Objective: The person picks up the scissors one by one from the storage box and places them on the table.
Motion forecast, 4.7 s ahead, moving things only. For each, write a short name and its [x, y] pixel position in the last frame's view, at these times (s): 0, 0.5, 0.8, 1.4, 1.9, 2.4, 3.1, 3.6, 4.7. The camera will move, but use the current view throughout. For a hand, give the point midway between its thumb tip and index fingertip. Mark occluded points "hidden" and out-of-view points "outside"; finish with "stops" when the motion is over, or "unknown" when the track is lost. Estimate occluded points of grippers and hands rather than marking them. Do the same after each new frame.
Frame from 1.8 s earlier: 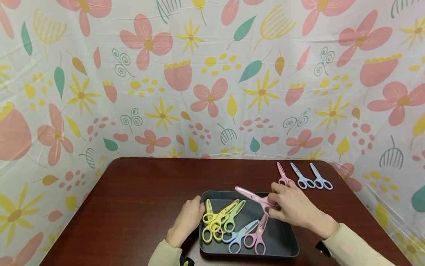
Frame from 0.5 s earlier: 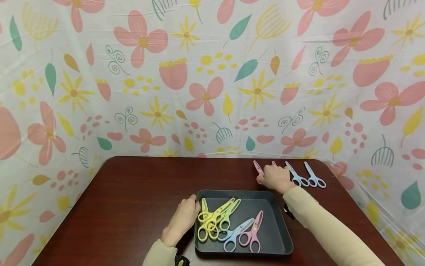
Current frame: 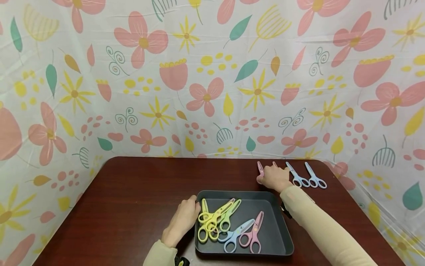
right hand: [270, 179] [270, 180] [269, 179] [270, 176] [270, 180] [262, 199] [259, 246] [258, 248] [270, 240]

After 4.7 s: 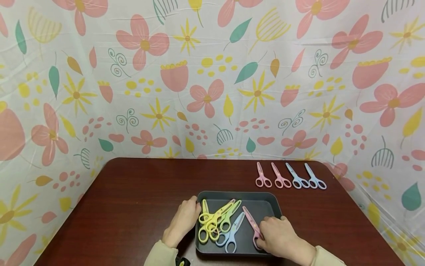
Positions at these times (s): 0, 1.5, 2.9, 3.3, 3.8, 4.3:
pink scissors: [256, 228] [253, 195] [247, 174] [242, 173] stops
right hand: [270, 241] [267, 206] [258, 182] [251, 180] stops

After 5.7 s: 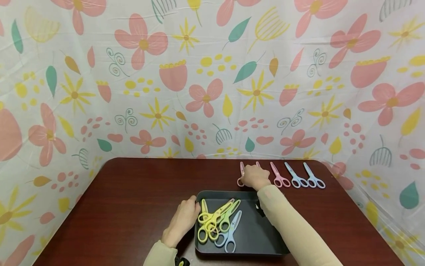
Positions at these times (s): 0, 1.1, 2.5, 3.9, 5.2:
left hand: [206, 203] [206, 204] [206, 204] [206, 205] [217, 222]
right hand: [250, 179] [284, 189] [287, 214] stops

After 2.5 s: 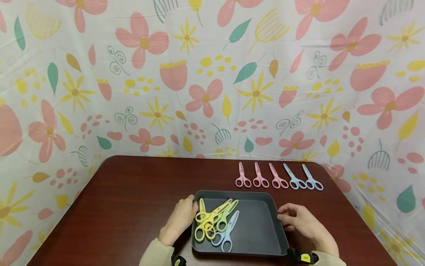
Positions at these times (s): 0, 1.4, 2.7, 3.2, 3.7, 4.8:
yellow scissors: [213, 214] [213, 214] [213, 214] [213, 216] [213, 213] [215, 204]
left hand: [203, 203] [203, 204] [214, 222] [212, 226] [209, 222] [214, 214]

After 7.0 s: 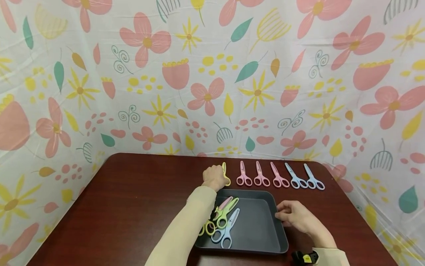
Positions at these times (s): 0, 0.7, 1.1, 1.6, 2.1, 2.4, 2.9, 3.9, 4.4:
left hand: [231, 180] [232, 179] [233, 178] [233, 179] [234, 179] [234, 177] [230, 193] [229, 218] [229, 219]

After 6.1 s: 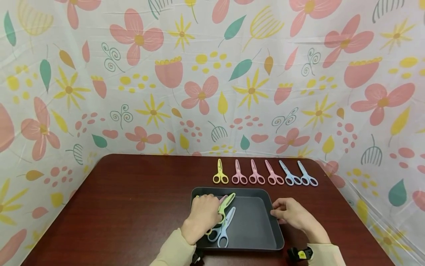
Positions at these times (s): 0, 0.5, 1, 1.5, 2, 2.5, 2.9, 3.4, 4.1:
light green scissors: [222, 208] [222, 205] [221, 203] [221, 202] [221, 198] [214, 188] [207, 178] [207, 171] [203, 171]
left hand: [223, 214] [223, 212] [223, 211] [222, 210] [222, 209] [214, 197] [209, 187] [211, 177] [209, 176]

